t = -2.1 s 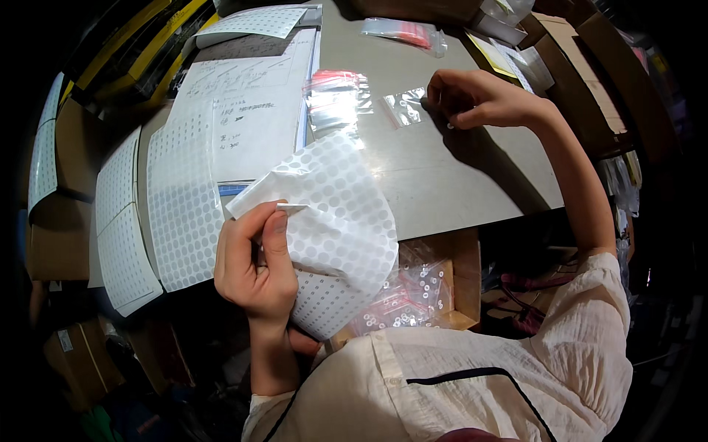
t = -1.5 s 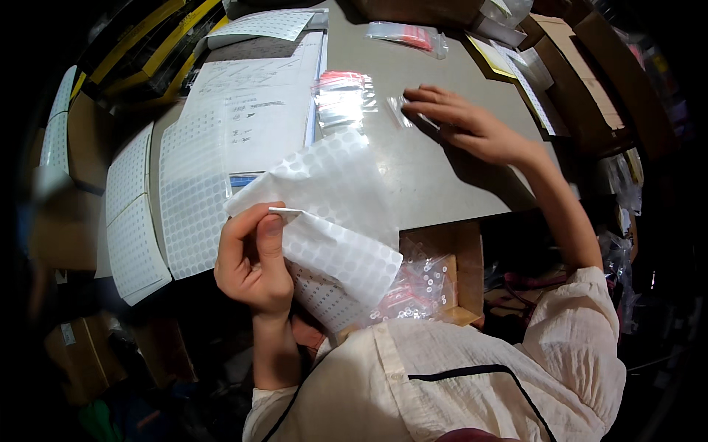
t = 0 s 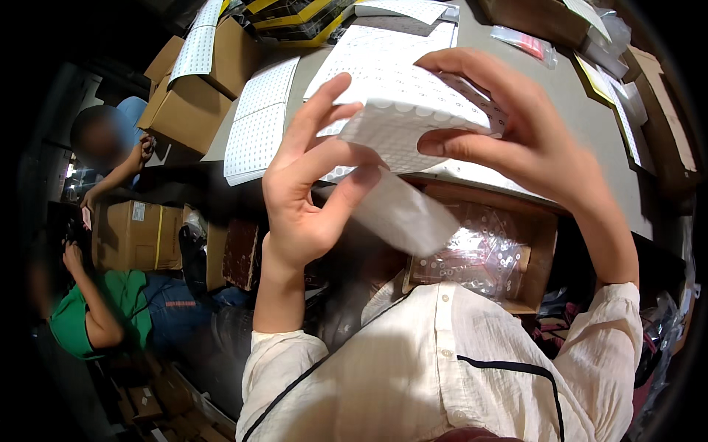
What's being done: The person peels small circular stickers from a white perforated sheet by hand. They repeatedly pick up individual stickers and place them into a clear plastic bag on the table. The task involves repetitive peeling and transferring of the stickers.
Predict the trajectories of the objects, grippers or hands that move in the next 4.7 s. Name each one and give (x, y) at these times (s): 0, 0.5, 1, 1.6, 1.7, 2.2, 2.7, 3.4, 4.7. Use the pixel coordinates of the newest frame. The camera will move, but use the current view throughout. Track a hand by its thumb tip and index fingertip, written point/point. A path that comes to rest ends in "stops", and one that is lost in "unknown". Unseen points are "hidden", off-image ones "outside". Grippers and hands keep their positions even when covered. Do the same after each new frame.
white sheet of round number stickers: (404, 149) (396, 161) (379, 143) (388, 175) (411, 166) (395, 189) (391, 242) (383, 207) (444, 165)
stack of clear zip bags with red seals: (465, 79) (465, 79) (465, 79) (465, 79) (465, 79) (465, 79) (465, 79) (465, 79) (481, 79)
left hand: (368, 176)/(374, 159) (383, 169)/(386, 163) (294, 99)/(313, 93) (318, 128)/(335, 127) (343, 153)/(356, 149) (392, 222)/(402, 212) (394, 242)/(405, 233) (341, 197)/(347, 183) (437, 126)/(442, 124)
right hand: (437, 150)/(417, 72) (422, 135)/(400, 50) (454, 75)/(435, 24) (492, 90)/(449, 65) (458, 98)/(417, 69) (427, 171)/(403, 86) (432, 213)/(412, 163) (428, 195)/(415, 170) (492, 151)/(476, 94)

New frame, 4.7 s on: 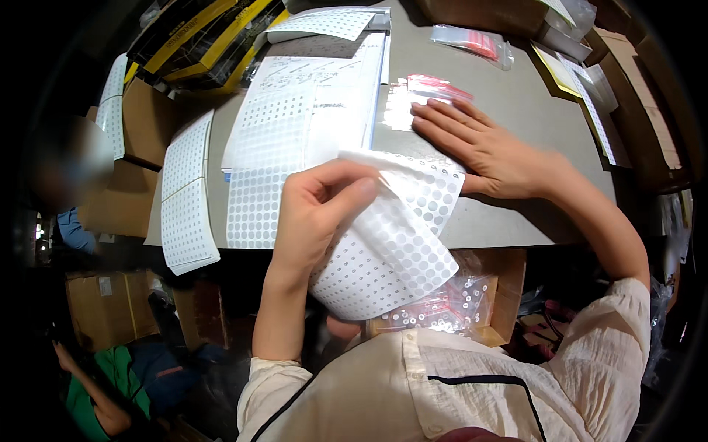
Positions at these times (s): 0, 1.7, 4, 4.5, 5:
stack of clear zip bags with red seals: (423, 103) (437, 106) stops
left hand: (372, 186)/(379, 179) (380, 184)/(383, 179) (357, 175)/(361, 171) (359, 177)/(363, 172) (364, 184)/(368, 180)

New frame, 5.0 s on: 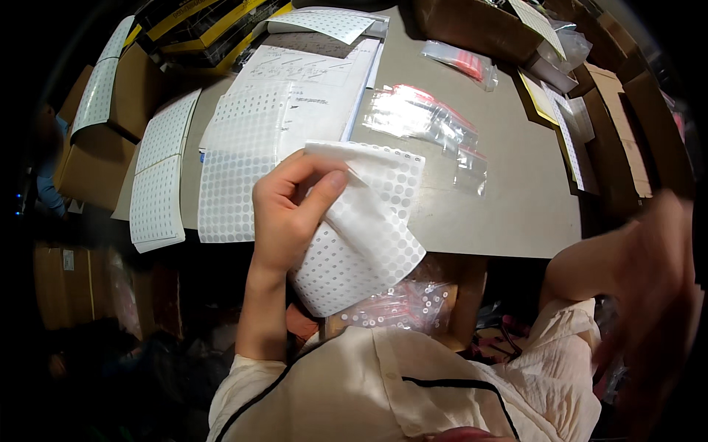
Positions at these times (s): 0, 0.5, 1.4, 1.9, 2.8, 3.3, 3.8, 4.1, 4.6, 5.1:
small clear zip bag: (470, 171) (469, 171) (468, 170) (473, 153) (493, 154) (507, 155) hidden hidden hidden hidden
small clear zip bag: hidden hidden hidden hidden hidden hidden (464, 134) (477, 143) (465, 134) (479, 106)
left hand: (339, 180)/(344, 177) (344, 191)/(349, 181) (337, 191)/(342, 182) (337, 189)/(343, 180) (340, 191)/(344, 184) (340, 196)/(343, 189) (337, 190)/(339, 183) (335, 190)/(339, 184) (339, 195)/(343, 187) (346, 206)/(352, 198)

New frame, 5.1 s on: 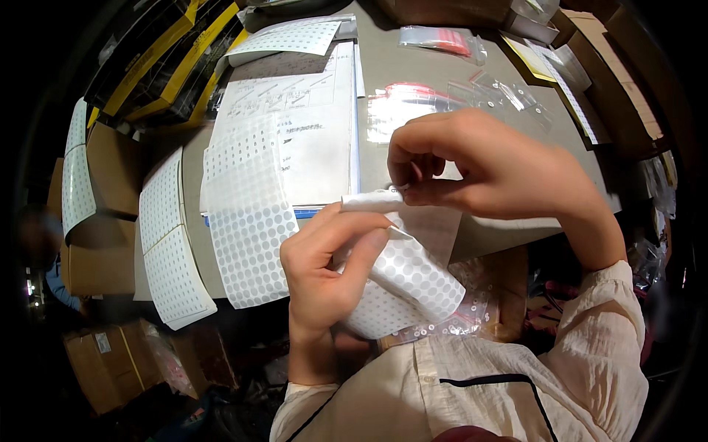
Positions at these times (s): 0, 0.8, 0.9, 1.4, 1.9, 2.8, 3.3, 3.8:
small clear zip bag: hidden (466, 104) (466, 96) (480, 57) stops
small clear zip bag: hidden hidden hidden (462, 116) (488, 108) (499, 125) hidden hidden
right hand: (419, 198)/(419, 181) (466, 101)/(464, 105) (471, 96)/(472, 101) (469, 104)/(475, 103) (486, 120)/(502, 111) (455, 105)/(456, 104) (477, 116)/(495, 110) (463, 109)/(473, 103)

